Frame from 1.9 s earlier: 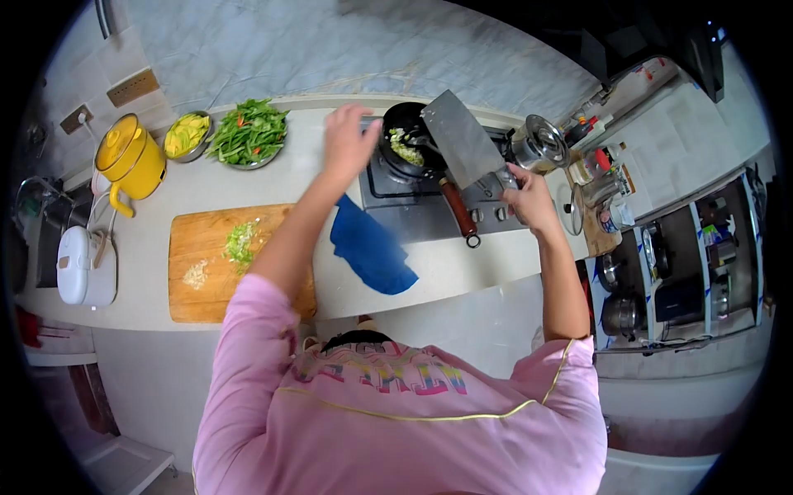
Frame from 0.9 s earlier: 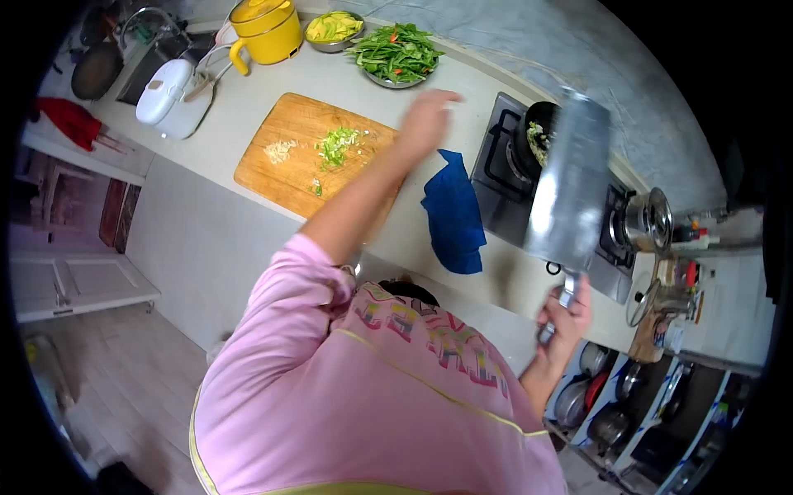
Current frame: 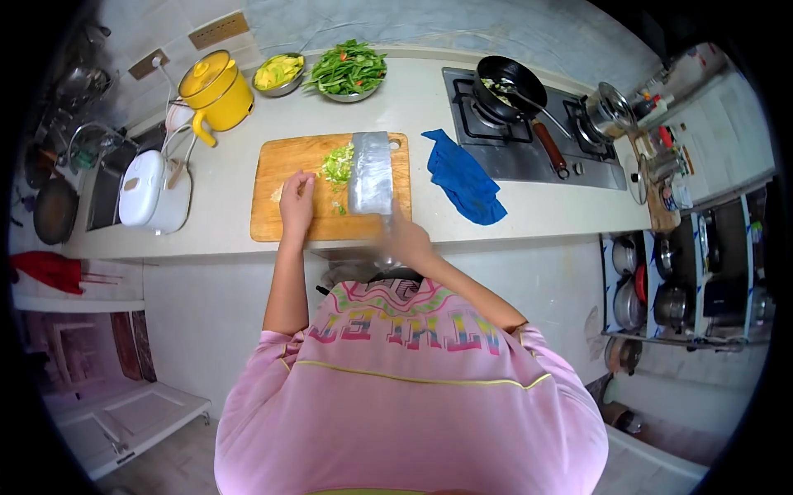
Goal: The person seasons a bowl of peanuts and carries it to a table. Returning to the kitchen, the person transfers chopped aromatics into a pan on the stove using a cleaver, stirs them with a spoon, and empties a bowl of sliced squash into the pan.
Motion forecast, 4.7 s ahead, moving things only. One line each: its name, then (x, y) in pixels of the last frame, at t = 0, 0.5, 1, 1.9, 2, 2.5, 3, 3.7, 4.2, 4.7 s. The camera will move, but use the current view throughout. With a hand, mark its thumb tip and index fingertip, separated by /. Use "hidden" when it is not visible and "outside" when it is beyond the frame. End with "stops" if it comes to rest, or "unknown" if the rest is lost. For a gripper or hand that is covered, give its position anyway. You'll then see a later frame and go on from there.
steel cleaver: (372, 178) (375, 177) (385, 181) (401, 168) (417, 157) (547, 88) (556, 86) (484, 117) (381, 169) (375, 169)
scoop of chopped green aromatics: (338, 162) (338, 162) (353, 165) (366, 155) (378, 146) (509, 85) (501, 96) stops
left hand: (310, 180)/(310, 177) (327, 176)/(324, 170) (353, 156)/(354, 151) (374, 144)/(375, 138) (387, 130)/(390, 124) (512, 73)/(510, 71) (511, 70)/(507, 63) (403, 80)/(398, 72) (320, 167)/(317, 159) (368, 159)/(362, 147)
right hand: (380, 238)/(400, 201) (385, 238)/(406, 199) (411, 235)/(422, 213) (432, 225)/(434, 205) (450, 216)/(451, 196) (576, 139)/(579, 126) (584, 132)/(585, 121) (525, 189)/(529, 169) (395, 226)/(406, 214) (576, 144)/(590, 130)

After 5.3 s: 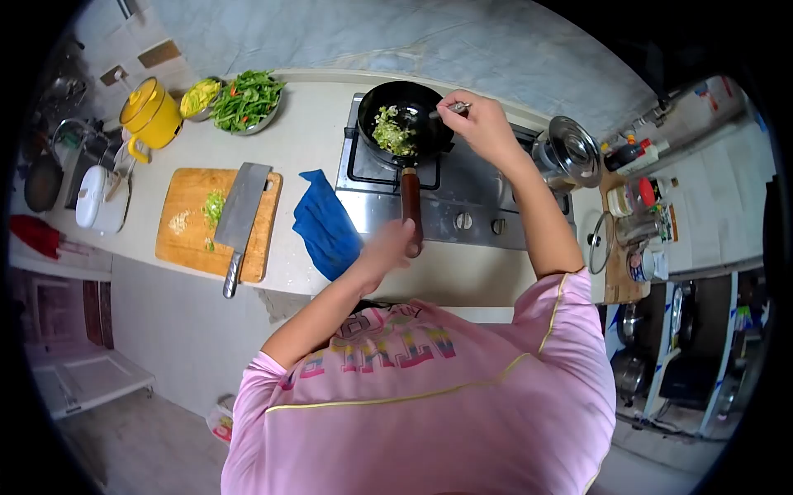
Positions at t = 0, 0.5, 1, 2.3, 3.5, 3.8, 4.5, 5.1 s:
long metal spoon: (437, 114) (431, 87) (434, 109) (449, 141) (422, 156) stops
left hand: (412, 224)/(413, 236) (413, 229)/(410, 235) (410, 232)/(409, 237) (412, 227)/(410, 234) (367, 246)/(387, 249) (347, 255)/(370, 256) (383, 214)/(419, 234) (399, 207)/(417, 216)
right hand: (443, 112)/(445, 111) (454, 73)/(453, 76) (447, 111)/(445, 108) (466, 162)/(467, 152) (463, 224)/(468, 217) stops

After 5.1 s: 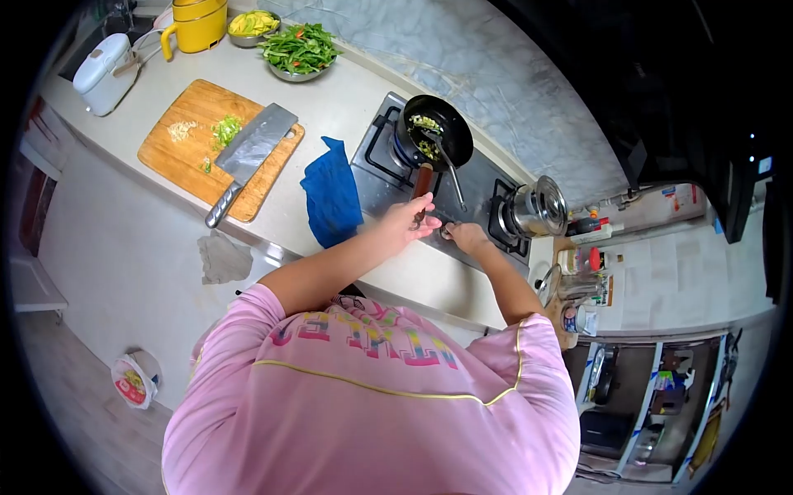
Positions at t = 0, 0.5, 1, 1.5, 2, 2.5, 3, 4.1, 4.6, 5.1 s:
left hand: (428, 193)/(432, 208) (415, 184)/(425, 210) (408, 197)/(419, 223) (411, 199)/(420, 222) (411, 199)/(419, 222) (411, 201)/(425, 225) stops

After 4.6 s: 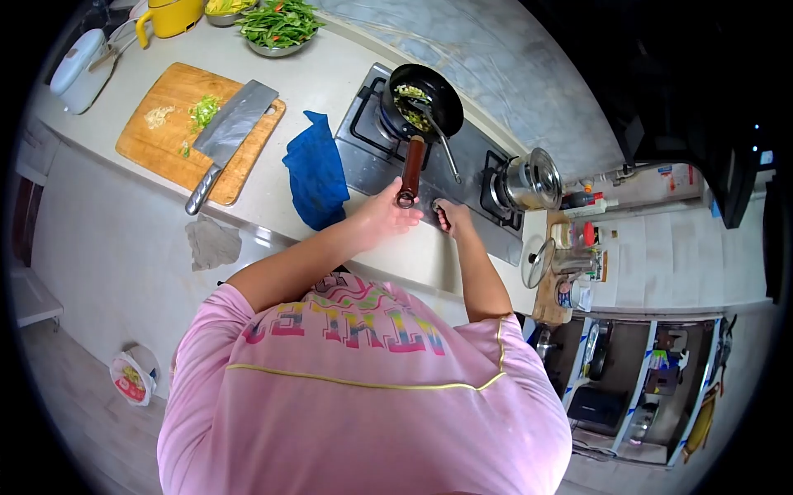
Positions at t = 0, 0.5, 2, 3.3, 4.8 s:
long metal spoon: (442, 137) (442, 137) (485, 117) (474, 112) (470, 92)
left hand: (398, 178)/(418, 203) (398, 179)/(417, 203) (392, 172)/(408, 191) stops
right hand: (436, 198)/(439, 211) (438, 207)/(445, 205) (494, 130)/(488, 120) (481, 124)/(478, 115) (485, 90)/(484, 90)

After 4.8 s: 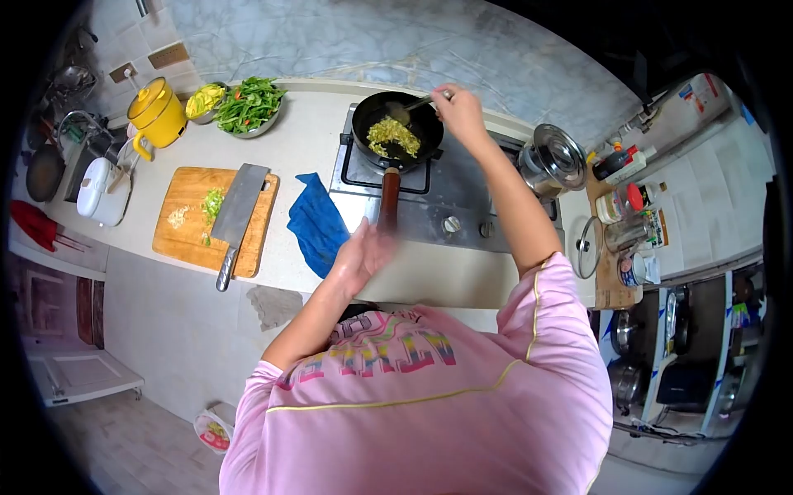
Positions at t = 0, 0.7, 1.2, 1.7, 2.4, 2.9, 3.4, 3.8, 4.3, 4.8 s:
long metal spoon: (419, 103) (426, 93) (421, 95) (438, 131) (414, 117) (437, 106) (432, 141) (440, 107) (422, 136) (413, 110)
right hand: (433, 94)/(436, 93) (442, 98)/(442, 90) (431, 85)/(436, 82) (443, 132)/(441, 126) (429, 117)/(430, 110) (447, 92)/(452, 90) (445, 145)/(439, 135) (446, 95)/(451, 96) (432, 136)/(429, 128) (421, 115)/(421, 109)

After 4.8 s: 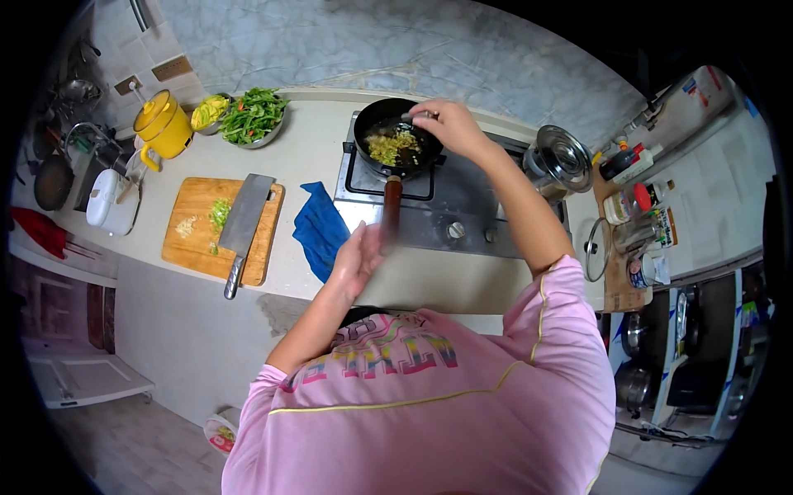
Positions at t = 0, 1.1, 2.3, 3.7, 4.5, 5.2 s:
long metal spoon: (410, 118) (403, 111) (425, 139) (408, 134) (425, 139) (420, 131)
left hand: (361, 224)/(381, 227) (354, 223)/(372, 226) stops
right hand: (418, 122)/(418, 116) (416, 113)/(413, 105) (432, 144)/(427, 134) (424, 139)/(419, 130) (446, 149)/(439, 138) (430, 143)/(423, 133)

